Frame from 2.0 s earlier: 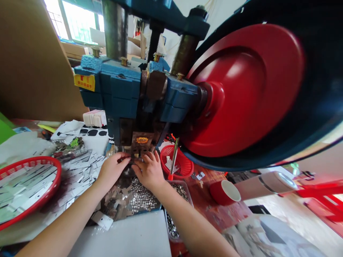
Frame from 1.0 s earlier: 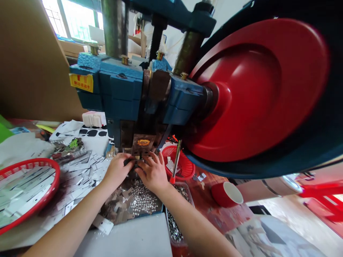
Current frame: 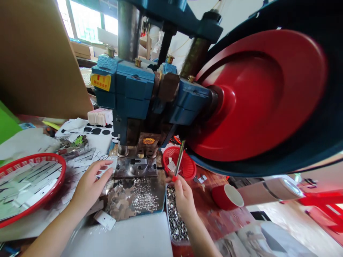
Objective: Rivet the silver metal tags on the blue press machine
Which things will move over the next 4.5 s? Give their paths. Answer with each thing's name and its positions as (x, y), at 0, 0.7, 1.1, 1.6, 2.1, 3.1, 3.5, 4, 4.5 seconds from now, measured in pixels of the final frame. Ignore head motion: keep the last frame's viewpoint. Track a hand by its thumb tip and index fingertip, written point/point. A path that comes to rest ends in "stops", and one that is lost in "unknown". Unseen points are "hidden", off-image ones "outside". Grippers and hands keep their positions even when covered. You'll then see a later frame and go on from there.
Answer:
silver metal tag: (105, 220) (106, 221) (106, 228) (111, 203) (120, 181) (140, 161) stops
left hand: (111, 168)/(111, 162) (100, 217)/(105, 214) (102, 229)/(104, 225) (108, 206)/(116, 196) (119, 180)/(119, 170) (132, 161)/(132, 159) (131, 188)/(130, 190) (128, 187)/(128, 190) (126, 183)/(130, 180)
right hand: (175, 177)/(165, 177) (149, 158)/(150, 160) (156, 180)/(153, 179) (144, 185)/(141, 188) (139, 158)/(139, 158) (152, 165)/(148, 165) (157, 177)/(153, 177) (154, 176)/(150, 171) (154, 168)/(150, 169)

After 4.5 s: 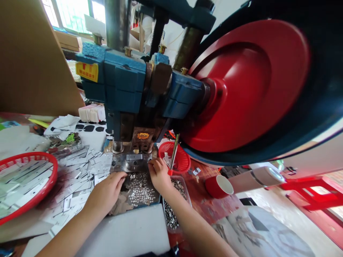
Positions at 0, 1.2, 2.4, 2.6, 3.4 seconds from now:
silver metal tag: (134, 157) (134, 155) (154, 162) hidden hidden
left hand: (122, 179)/(126, 176) (131, 152)/(132, 153) (123, 153)/(124, 150) (116, 163)/(120, 153) (92, 202)/(93, 197)
right hand: (150, 163)/(146, 164) (144, 160)/(135, 156) (160, 161)/(154, 157) (175, 171)/(164, 166) (142, 154)/(142, 153)

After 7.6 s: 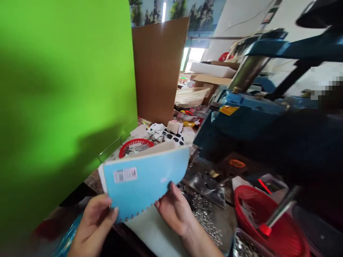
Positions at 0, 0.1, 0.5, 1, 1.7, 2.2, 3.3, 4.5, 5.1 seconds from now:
silver metal tag: hidden hidden hidden hidden hidden hidden (181, 195) (205, 176) (205, 176)
light blue spiral notebook: (146, 181) (132, 203) (103, 237) (84, 210) hidden hidden hidden hidden hidden
left hand: (114, 211)/(105, 195) (104, 232)/(93, 213) unknown
right hand: (171, 182)/(161, 175) (164, 193)/(153, 187) (113, 229)/(108, 203) (124, 233)/(122, 229) (154, 229)/(148, 225) (171, 225)/(164, 222) (210, 212)/(206, 212) (212, 181)/(211, 174) (216, 184)/(214, 177)

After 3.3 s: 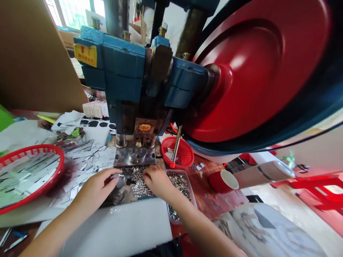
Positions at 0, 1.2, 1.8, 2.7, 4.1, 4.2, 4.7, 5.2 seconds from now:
silver metal tag: (118, 181) (138, 148) stops
left hand: (117, 177)/(120, 172) (136, 148)/(140, 145) (133, 150)/(134, 145) (129, 180)/(130, 176) (131, 152)/(131, 152) (133, 148)/(134, 149) (134, 147)/(134, 147) (133, 147)/(135, 146)
right hand: (146, 175)/(143, 178) (143, 150)/(141, 144) (145, 151)/(143, 146) (151, 165)/(148, 162) (146, 154)/(141, 149) (148, 153)/(141, 149) (145, 154)/(137, 149) (144, 154)/(136, 149)

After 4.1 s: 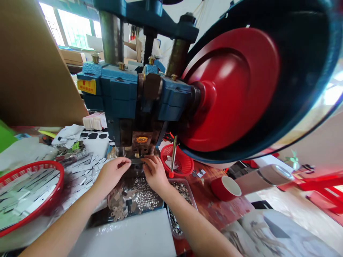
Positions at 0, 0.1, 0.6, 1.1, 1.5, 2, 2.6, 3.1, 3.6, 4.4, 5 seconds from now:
silver metal tag: (137, 161) (138, 160) (136, 161) (136, 160) (136, 160) (158, 168) (166, 169) (165, 169) (164, 156) hidden hidden
silver metal tag: hidden hidden hidden hidden hidden hidden hidden hidden (99, 206) (108, 200) (121, 186)
left hand: (130, 164)/(130, 163) (132, 159)/(133, 159) (133, 158)/(133, 158) (132, 158)/(134, 157) (132, 158)/(135, 157) (125, 155)/(127, 151) (98, 190)/(100, 186) (90, 206)/(90, 200) (97, 211)/(93, 207) (105, 200)/(106, 196) (116, 187)/(118, 179)
right hand: (144, 165)/(140, 160) (147, 163)/(139, 160) (144, 165)/(136, 160) (143, 164)/(135, 160) (144, 166)/(135, 162) (162, 165)/(157, 163) (176, 170)/(164, 165) (168, 165)/(160, 163) (165, 160)/(165, 157) (145, 182)/(144, 185) (140, 163)/(136, 162)

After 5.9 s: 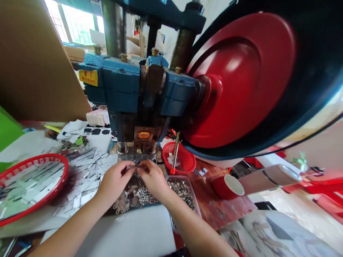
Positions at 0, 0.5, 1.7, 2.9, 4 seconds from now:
silver metal tag: (135, 167) (138, 154) (137, 157) (133, 158) (137, 156)
left hand: (133, 167)/(135, 166) (136, 153)/(139, 151) (114, 185)/(113, 187) (128, 158)/(128, 157) (133, 153)/(134, 152)
right hand: (140, 169)/(137, 167) (141, 155)/(139, 151) (153, 170)/(149, 169) (137, 161)/(137, 158) (140, 162)/(139, 155)

